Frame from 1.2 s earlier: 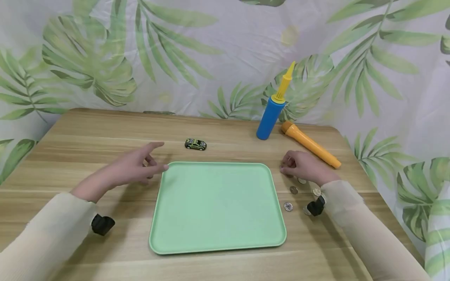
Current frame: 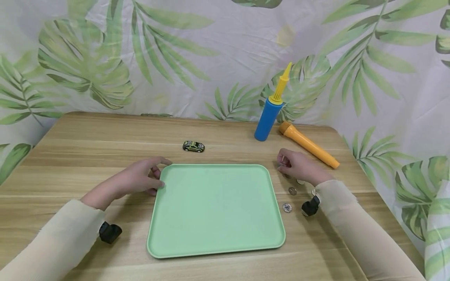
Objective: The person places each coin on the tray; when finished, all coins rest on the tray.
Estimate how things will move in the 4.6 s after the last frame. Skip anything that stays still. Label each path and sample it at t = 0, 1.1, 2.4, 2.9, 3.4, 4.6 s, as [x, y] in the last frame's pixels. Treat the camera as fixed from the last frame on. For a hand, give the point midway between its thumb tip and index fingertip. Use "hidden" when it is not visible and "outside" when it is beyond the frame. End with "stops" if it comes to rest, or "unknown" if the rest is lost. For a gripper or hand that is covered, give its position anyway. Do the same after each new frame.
silver coin: [283, 161] [212, 168] [177, 176] stops
right hand: [270, 165] [205, 167] [170, 175] [169, 177] [176, 171] [272, 170]

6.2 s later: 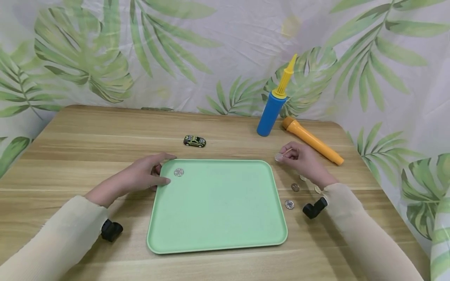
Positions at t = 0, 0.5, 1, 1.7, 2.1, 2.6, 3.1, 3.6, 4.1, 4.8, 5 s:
silver coin: [278, 157] [245, 156] [210, 166] [199, 171] [194, 170] stops
right hand: [270, 157] [238, 156] [203, 166] [192, 170] [187, 169] [186, 170] [188, 171] [209, 166] [255, 160] [302, 159] [303, 161]

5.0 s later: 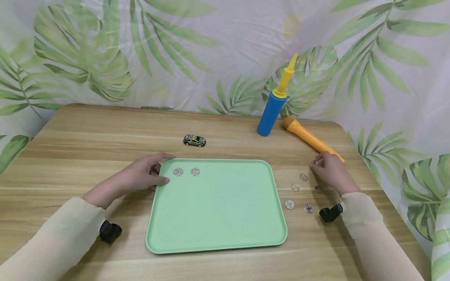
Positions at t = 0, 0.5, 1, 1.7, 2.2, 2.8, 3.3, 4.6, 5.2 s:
silver coin: [314, 163] [314, 164] [314, 164] [299, 159] [264, 158] [225, 165] [211, 170] stops
right hand: [304, 161] [303, 163] [304, 164] [289, 158] [257, 158] [218, 165] [204, 169] [200, 170] [214, 164]

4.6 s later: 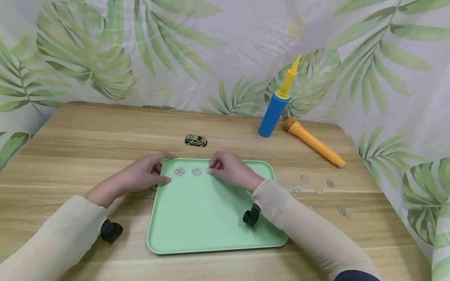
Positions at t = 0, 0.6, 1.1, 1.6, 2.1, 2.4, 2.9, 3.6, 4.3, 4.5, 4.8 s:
silver coin: [304, 179] [304, 179] [304, 179] [304, 179] [304, 179] [304, 177] [305, 176] [279, 162] [237, 169] [234, 170] [231, 170]
right hand: [202, 170] [216, 165] [255, 166] [287, 170] [294, 178] [295, 178] [295, 177] [270, 163] [230, 169] [225, 169] [223, 169]

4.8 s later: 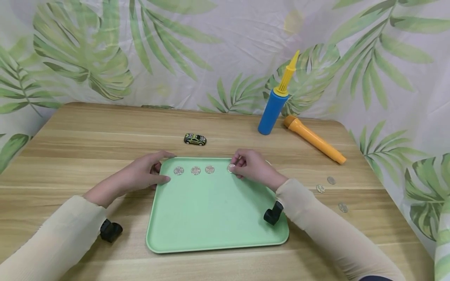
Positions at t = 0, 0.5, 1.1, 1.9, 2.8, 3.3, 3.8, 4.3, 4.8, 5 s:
silver coin: hidden hidden hidden hidden [296, 185] [292, 175] [274, 168] [256, 169] [250, 169] [250, 169]
right hand: [222, 168] [221, 170] [232, 164] [282, 181] [287, 185] [283, 175] [266, 169] [247, 169] [241, 168] [242, 169]

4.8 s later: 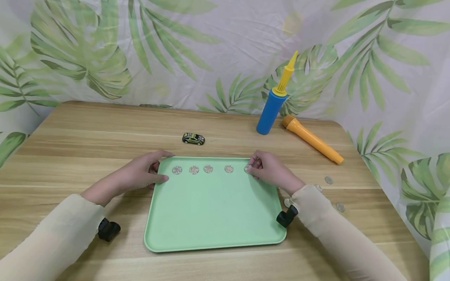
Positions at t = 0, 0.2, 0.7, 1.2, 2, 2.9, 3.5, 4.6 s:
silver coin: [288, 202] [288, 202] [288, 202] [288, 202] hidden [288, 202] [285, 180] [209, 179]
right hand: [240, 168] [240, 169] [240, 169] [246, 168] [275, 194] [280, 201] [275, 180] [202, 179]

